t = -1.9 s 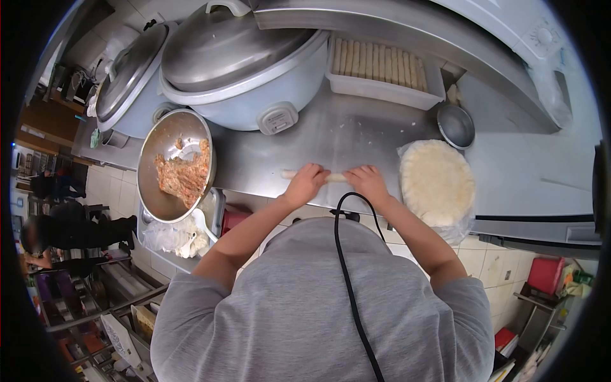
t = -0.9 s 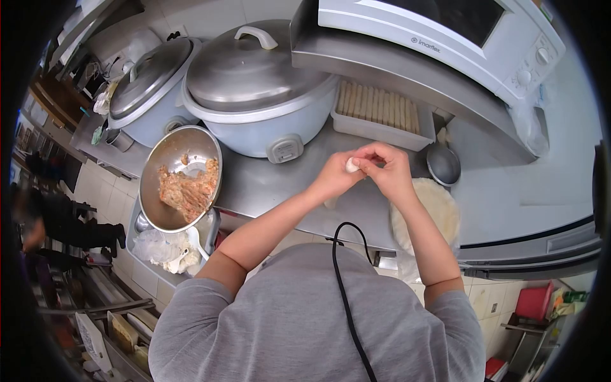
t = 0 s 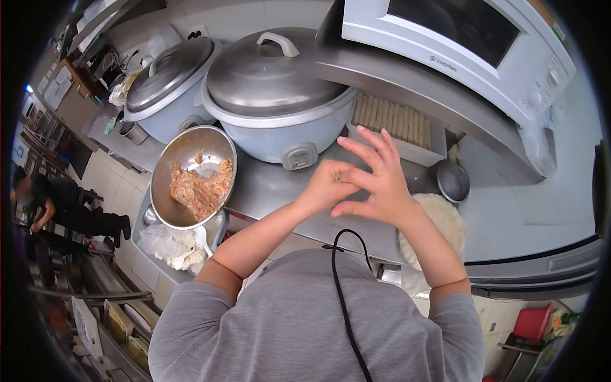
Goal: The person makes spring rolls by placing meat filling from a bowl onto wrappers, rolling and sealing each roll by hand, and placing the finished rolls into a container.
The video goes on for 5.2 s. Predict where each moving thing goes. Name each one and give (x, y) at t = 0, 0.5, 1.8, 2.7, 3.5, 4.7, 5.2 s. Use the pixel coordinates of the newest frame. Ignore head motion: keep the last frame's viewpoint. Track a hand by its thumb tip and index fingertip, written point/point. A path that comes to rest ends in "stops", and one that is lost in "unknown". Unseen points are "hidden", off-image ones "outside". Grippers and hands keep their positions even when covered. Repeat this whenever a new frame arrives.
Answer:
rolled spring roll: (338, 179) (320, 166) (326, 184) (333, 176) (352, 188) hidden hidden
left hand: (356, 183)/(355, 187) (272, 112)/(281, 144) (347, 183)/(343, 190) (352, 177)/(343, 182) (307, 189)/(305, 187) (309, 198)/(306, 197) (310, 196)/(307, 196)
right hand: (334, 216)/(347, 181) (354, 184)/(357, 148) (329, 207)/(334, 182) (330, 208)/(344, 178) (351, 200)/(354, 179) (427, 129)/(431, 129) (418, 211)/(423, 205)

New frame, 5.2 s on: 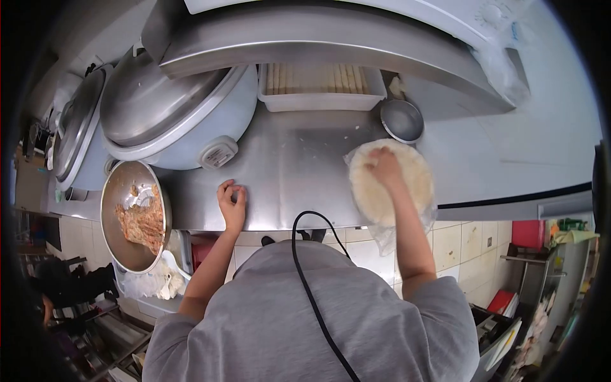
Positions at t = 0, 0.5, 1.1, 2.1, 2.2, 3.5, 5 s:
thin round spring roll wrapper: (391, 181) (392, 186) (452, 144) (307, 248) (307, 275) (324, 347) (196, 349)
left hand: (243, 190)/(241, 190) (262, 174)/(263, 173) (229, 201)/(228, 198) (233, 308)/(233, 304) (235, 325)/(236, 322) (243, 351)/(244, 347) (254, 351)/(258, 348)
right hand: (368, 165)/(371, 157) (405, 170)/(408, 171) (484, 140)/(487, 134) (333, 127)/(321, 116) (323, 153)/(311, 141) (340, 254)/(329, 242) (192, 302)/(188, 298)

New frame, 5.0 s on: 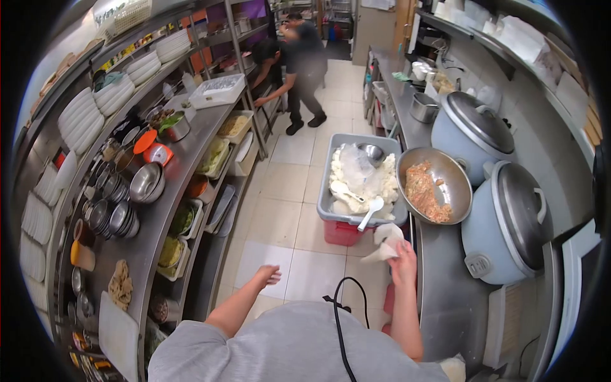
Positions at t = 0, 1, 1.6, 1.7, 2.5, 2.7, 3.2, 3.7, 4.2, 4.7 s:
thin round spring roll wrapper: (385, 244) (330, 271) (316, 286) (319, 286) (352, 285) (349, 269) (331, 278) (317, 279) (358, 292) (454, 306)
left hand: (279, 266)/(278, 269) (314, 277)/(314, 266) (284, 272)/(286, 269) (286, 273)/(288, 270) (315, 269)/(318, 266) (304, 260)/(309, 258) (306, 257)/(312, 260) (285, 265)/(290, 268) (302, 247)/(305, 251) (366, 236)/(367, 241)
right hand: (400, 243)/(397, 238) (330, 274)/(332, 270) (328, 280)/(330, 273) (332, 282)/(333, 276) (379, 277)/(374, 278) (369, 269)/(365, 271) (365, 268)/(361, 270) (348, 279)/(344, 282) (376, 286)/(373, 288) (487, 314)/(485, 315)

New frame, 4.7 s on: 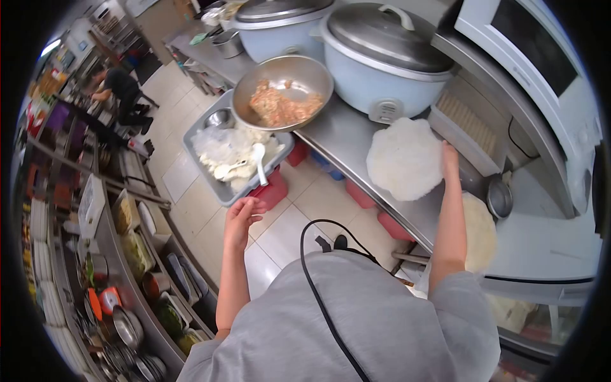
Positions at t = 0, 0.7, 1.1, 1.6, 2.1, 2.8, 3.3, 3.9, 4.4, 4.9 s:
left hand: (250, 200)/(257, 201) (286, 165)/(291, 161) (246, 184)/(246, 172) (215, 144)/(203, 128) (245, 109)/(237, 101) (240, 113)/(240, 102) stops
right hand: (441, 141)/(441, 143) (400, 161)/(403, 151) (356, 150)/(355, 139) (282, 107)/(281, 98) (279, 115)/(275, 114) (288, 130)/(285, 126) (286, 131)/(287, 130) (277, 128)/(279, 125) (287, 135)/(289, 132) (286, 123)/(287, 124)

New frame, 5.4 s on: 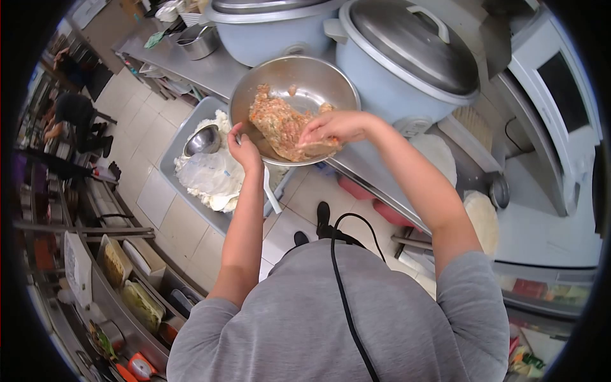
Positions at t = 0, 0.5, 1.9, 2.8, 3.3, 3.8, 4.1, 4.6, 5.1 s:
portion of meat filling: (310, 140) (448, 152) (441, 154) (444, 173) (444, 177) (443, 170) (435, 169) (433, 179) (434, 176)
left hand: (245, 134)/(241, 125) (247, 130)/(244, 124) (265, 144)/(250, 140) (430, 179)/(433, 175) (428, 182)/(441, 166) (430, 171)/(436, 163) (422, 174)/(425, 166) (416, 186)/(427, 170) (417, 177)/(423, 169)
right hand: (307, 140)/(302, 146) (442, 152)/(440, 150) (340, 132)/(343, 129) (435, 185)/(436, 179) (434, 182)/(436, 177) (433, 179)/(435, 173) (424, 175)/(427, 169) (422, 190)/(424, 179) (423, 178)/(423, 173)

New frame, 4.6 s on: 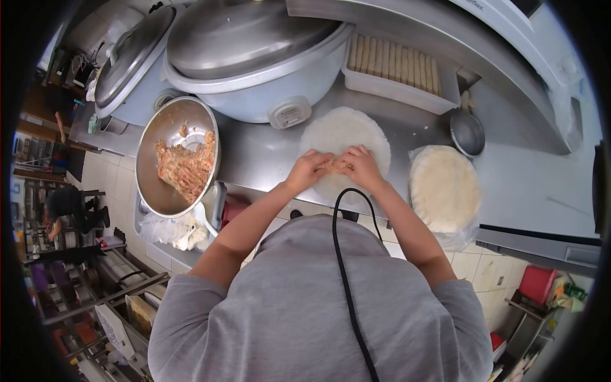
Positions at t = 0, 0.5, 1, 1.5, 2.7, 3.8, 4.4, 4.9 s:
portion of meat filling: (333, 166) (327, 164) (323, 162) (330, 165) (354, 165) (362, 165) (356, 164) (347, 164)
left hand: (326, 177)/(331, 153) (317, 168)/(320, 157) (312, 169)/(313, 158) (324, 164)/(322, 158) (362, 166)/(362, 162) (371, 167)/(373, 162) (367, 168)/(378, 141) (311, 166)/(314, 143)
right hand: (340, 176)/(338, 161) (330, 165)/(330, 158) (319, 168)/(318, 157) (329, 168)/(331, 159) (361, 171)/(363, 163) (380, 169)/(381, 164) (381, 170)/(381, 161) (366, 201)/(362, 191)

